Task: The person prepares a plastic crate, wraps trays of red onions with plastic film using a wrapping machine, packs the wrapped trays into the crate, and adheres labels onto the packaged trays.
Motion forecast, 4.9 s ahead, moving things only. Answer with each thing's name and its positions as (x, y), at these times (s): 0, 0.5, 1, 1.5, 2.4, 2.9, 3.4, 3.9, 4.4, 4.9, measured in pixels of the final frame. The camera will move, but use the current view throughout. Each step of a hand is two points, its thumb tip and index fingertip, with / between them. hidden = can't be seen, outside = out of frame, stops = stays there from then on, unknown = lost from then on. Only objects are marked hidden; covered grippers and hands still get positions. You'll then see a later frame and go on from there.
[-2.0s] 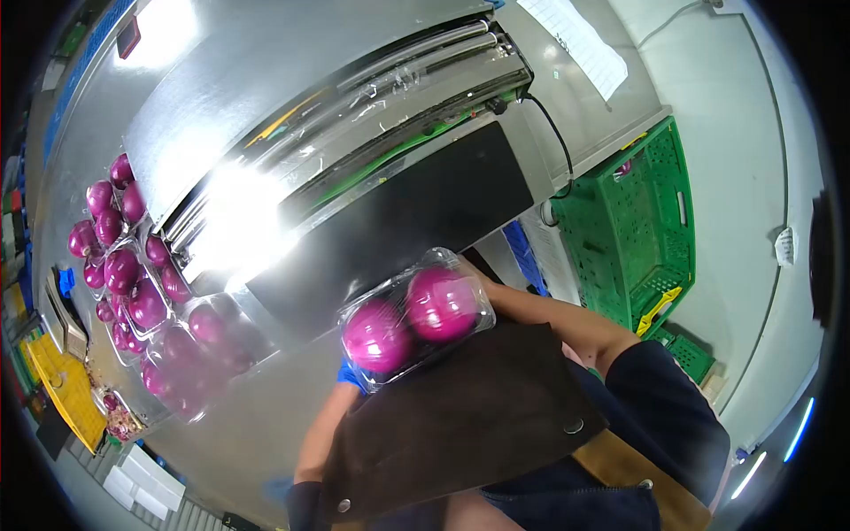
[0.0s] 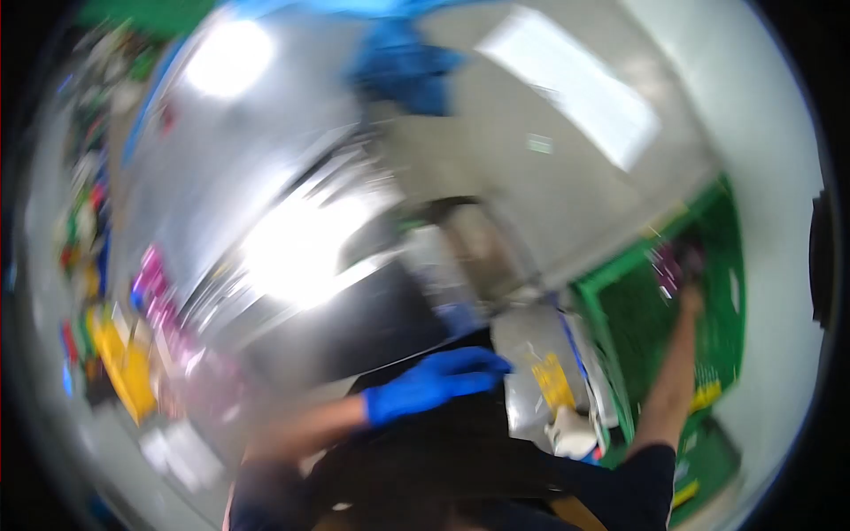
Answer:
clear tray of two red onions: (159, 268) (159, 268) (159, 268) (153, 268) (178, 241) (178, 241) (178, 241) (255, 377) (335, 408) (349, 450)
clear plastic wrapping film: (335, 220) (335, 220) (335, 220) (335, 220) (335, 220) (308, 246) (267, 162) (336, 279) (418, 350) (341, 222)
left hand: (490, 380)/(504, 368) (176, 380)/(176, 368) (148, 325)/(145, 321) (148, 297)/(149, 296) (158, 269)/(155, 251) (182, 340)/(184, 331) (142, 239)/(134, 217) (205, 367)/(220, 358) (272, 393)/(282, 400) (325, 389)/(347, 386)
right hand: (686, 278)/(688, 287) (251, 256)/(254, 228) (138, 260)/(139, 254) (145, 238)/(143, 233) (210, 238)/(204, 207) (247, 273)/(248, 268) (169, 182)/(184, 145) (231, 340)/(267, 343) (382, 360)/(405, 376) (310, 430)/(317, 430)

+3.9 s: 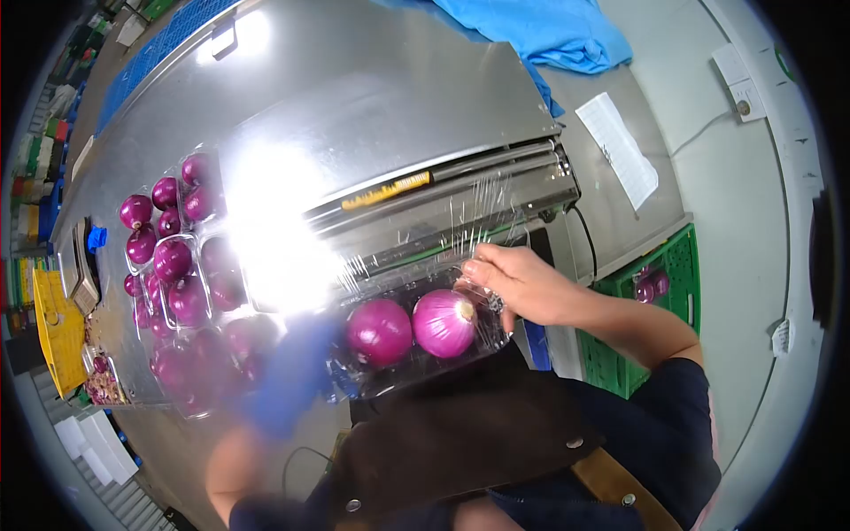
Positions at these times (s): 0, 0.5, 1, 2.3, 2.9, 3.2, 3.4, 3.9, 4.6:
clear tray of two red onions: (412, 328) (432, 384) (449, 427) (655, 315) hidden hidden hidden hidden hidden
clear tray of two red onions: (179, 280) (179, 280) (179, 280) (179, 280) (179, 280) (179, 280) (179, 280) (170, 278) (351, 124)
clear plastic wrapping film: (405, 259) (459, 342) (390, 211) stops
left hand: (321, 318)/(327, 312) (330, 375)/(340, 385) (415, 364)/(431, 362) (593, 323)/(588, 337) (478, 314)/(496, 318) (178, 353)/(167, 344) (166, 328)/(159, 327) (160, 316)/(160, 311) (287, 107)/(301, 97)
right hand: (469, 259)/(476, 275) (518, 315)/(527, 332) (429, 402)/(424, 406) (660, 327)/(648, 330) (683, 234)/(679, 223) (432, 167)/(408, 152) (185, 238)/(180, 230) (176, 238)/(184, 230) (431, 142)/(418, 81)

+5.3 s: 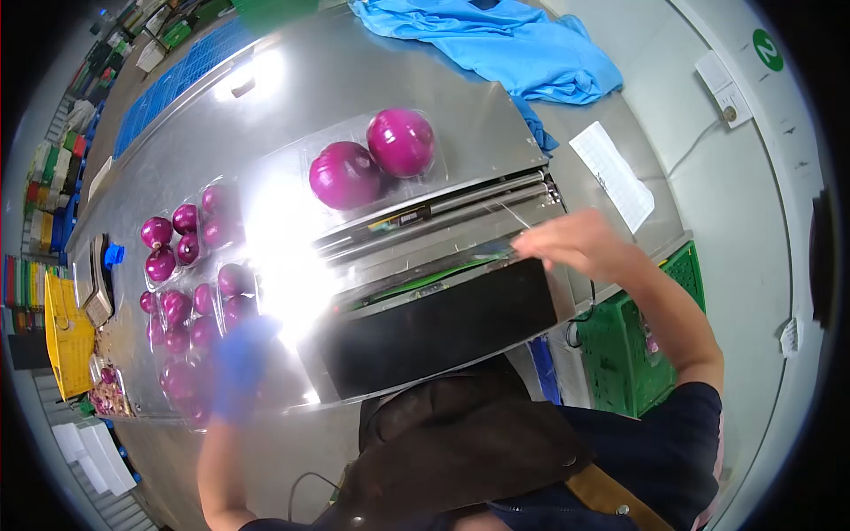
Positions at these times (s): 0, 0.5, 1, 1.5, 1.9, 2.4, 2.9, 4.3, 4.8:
clear tray of two red onions: (373, 159) (369, 166) (424, 336) (428, 340) (436, 398) (440, 411) (500, 443) (653, 374) hidden
clear plastic wrapping film: (392, 272) (367, 165) (413, 304) (448, 309) (477, 378) (401, 236) stops
left hand: (267, 338)/(277, 321) (299, 171)/(295, 166) (346, 347)/(355, 353) (318, 346)/(326, 369) (328, 407)/(332, 408) (416, 383)/(435, 382) (487, 362)/(512, 367) (614, 356)/(603, 367) (524, 343)/(537, 348)
right hand: (539, 250)/(529, 248) (420, 120)/(435, 130) (469, 276)/(479, 291) (493, 292)/(509, 299) (533, 341)/(549, 348) (438, 386)/(433, 386) (520, 378)/(518, 371) (670, 377)/(661, 386) (674, 293)/(668, 282)

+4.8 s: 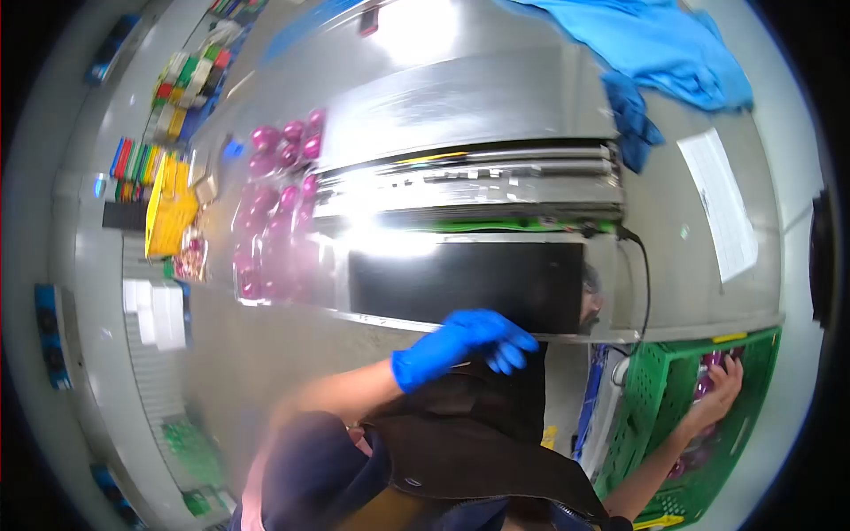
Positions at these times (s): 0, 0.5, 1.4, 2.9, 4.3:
clear tray of two red onions: hidden (248, 269) (391, 108) (380, 265) (415, 413)
clear plastic wrapping film: (458, 186) (458, 186) (458, 186) (449, 231) (460, 186)
left hand: (503, 326)/(525, 344) (268, 304)/(272, 300) (358, 101)/(365, 106) (334, 231)/(347, 239) (455, 335)/(471, 337)
right hand: (733, 377)/(734, 361) (274, 240)/(265, 228) (431, 110)/(422, 77) (440, 218)/(460, 251) (508, 379)/(513, 365)

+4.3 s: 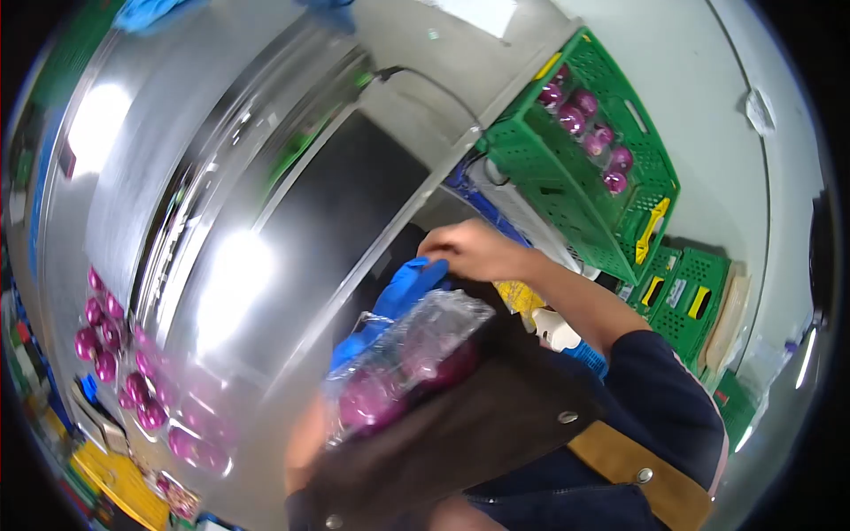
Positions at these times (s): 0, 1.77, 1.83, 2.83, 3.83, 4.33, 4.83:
clear tray of two red onions: (406, 374) (626, 190) stops
clear tray of two red onions: hidden hidden hidden (197, 447) (112, 184) stops
clear plastic wrapping film: (226, 166) (226, 166) (226, 166) (226, 166) (226, 166) (212, 222) (154, 156)
left hand: (348, 288)/(361, 274) (525, 201)/(527, 214) (519, 198)/(525, 210) (226, 462)/(221, 457) (89, 225)/(92, 203) (147, 340)/(139, 312) (84, 225)/(80, 223)
right hand: (426, 264)/(416, 252) (622, 211)/(621, 211) (620, 207)/(623, 203) (178, 424)/(179, 415) (153, 155)/(159, 122) (237, 131)/(221, 143) (129, 104)/(148, 87)

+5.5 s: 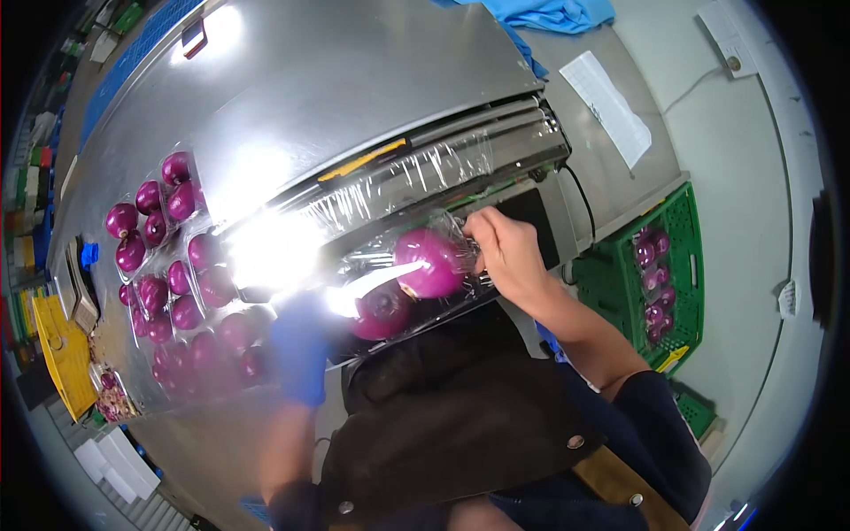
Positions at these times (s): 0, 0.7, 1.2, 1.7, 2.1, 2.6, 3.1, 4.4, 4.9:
clear tray of two red onions: (404, 285) (425, 363) (478, 415) (613, 329) (623, 263) (606, 262) hidden hidden hidden
clear tray of two red onions: (155, 311) (155, 311) (155, 311) (155, 311) (155, 311) (155, 311) (155, 311) (174, 230) (324, 110)
clear plastic wrapping film: (392, 259) (385, 183) stops
left hand: (302, 297)/(316, 303) (372, 356)/(371, 350) (489, 311)/(504, 304) (593, 281)/(600, 300) (597, 276)/(583, 267) (578, 287)/(571, 286) (253, 357)/(271, 336) (146, 266)/(147, 243) (240, 236)/(229, 185)
right hand: (473, 220)/(476, 232) (450, 331)/(445, 324) (491, 370)/(484, 360) (648, 303)/(625, 288) (648, 260)/(627, 261) (618, 248)/(609, 270) (699, 208)/(689, 203) (211, 206)/(186, 176) (457, 129)/(433, 88)

